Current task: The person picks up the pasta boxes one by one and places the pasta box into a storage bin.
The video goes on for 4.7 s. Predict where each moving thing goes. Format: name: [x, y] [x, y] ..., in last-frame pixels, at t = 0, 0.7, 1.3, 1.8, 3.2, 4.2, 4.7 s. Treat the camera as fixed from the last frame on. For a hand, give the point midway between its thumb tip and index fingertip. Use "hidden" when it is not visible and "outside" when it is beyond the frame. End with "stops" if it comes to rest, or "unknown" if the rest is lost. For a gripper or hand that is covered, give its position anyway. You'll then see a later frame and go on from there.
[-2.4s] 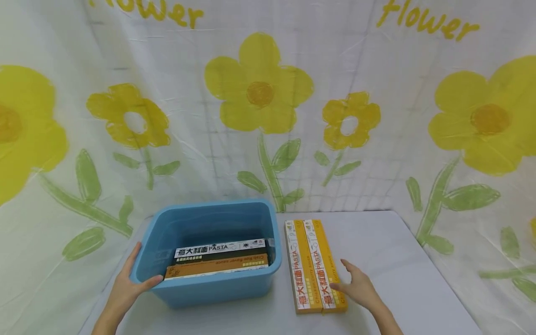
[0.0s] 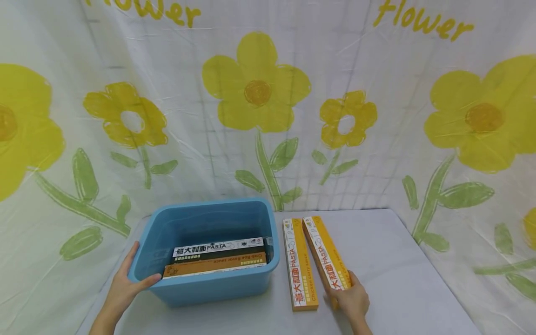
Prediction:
yellow and white pasta box: [327, 257] [332, 243] [331, 234] [328, 231] [293, 223] [243, 215] [231, 227]
right hand: [336, 282] [342, 270] [344, 262] [341, 259] [313, 248] [271, 227] [257, 228]

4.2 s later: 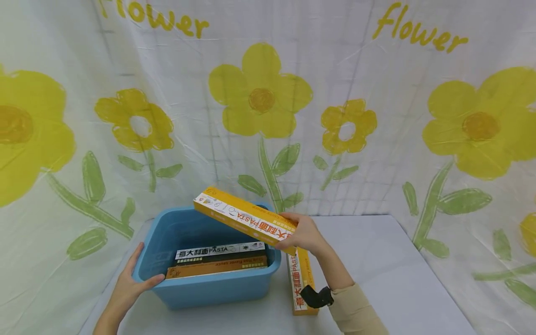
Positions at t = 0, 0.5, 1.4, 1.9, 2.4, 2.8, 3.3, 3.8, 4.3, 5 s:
yellow and white pasta box: [246, 217] [234, 229] [229, 239] [223, 236] [213, 238] [211, 237] [218, 247] stops
yellow and white pasta box: [300, 266] [300, 266] [300, 266] [300, 266] [300, 266] [300, 266] [300, 266] [300, 266] [300, 266] [292, 250]
right hand: [273, 229] [260, 230] [243, 236] [245, 233] [233, 228] [232, 227] [237, 214] [296, 215] [304, 267] [299, 288]

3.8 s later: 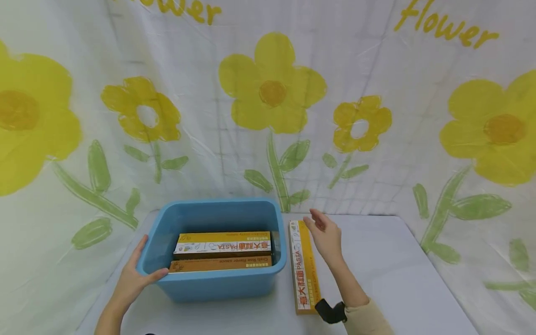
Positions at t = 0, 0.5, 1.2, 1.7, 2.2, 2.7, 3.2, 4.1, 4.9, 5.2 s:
yellow and white pasta box: [303, 264] [303, 264] [308, 257] [308, 258] [308, 259] [310, 261] [321, 250] [323, 235] [283, 239] [261, 240]
right hand: [304, 214] [310, 267] [303, 287] [303, 288] [304, 288] [306, 288] [316, 276] [326, 256] [299, 245] [290, 241]

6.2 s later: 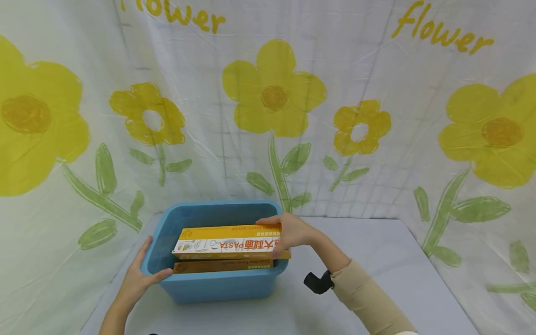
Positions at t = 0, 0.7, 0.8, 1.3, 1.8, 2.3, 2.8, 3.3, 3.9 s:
yellow and white pasta box: [230, 241] [219, 254] [217, 254] [218, 254] [219, 255] [218, 257] [221, 263] stops
right hand: [258, 239] [237, 248] [234, 247] [235, 248] [237, 247] [244, 252] [243, 256] [240, 247] [299, 253]

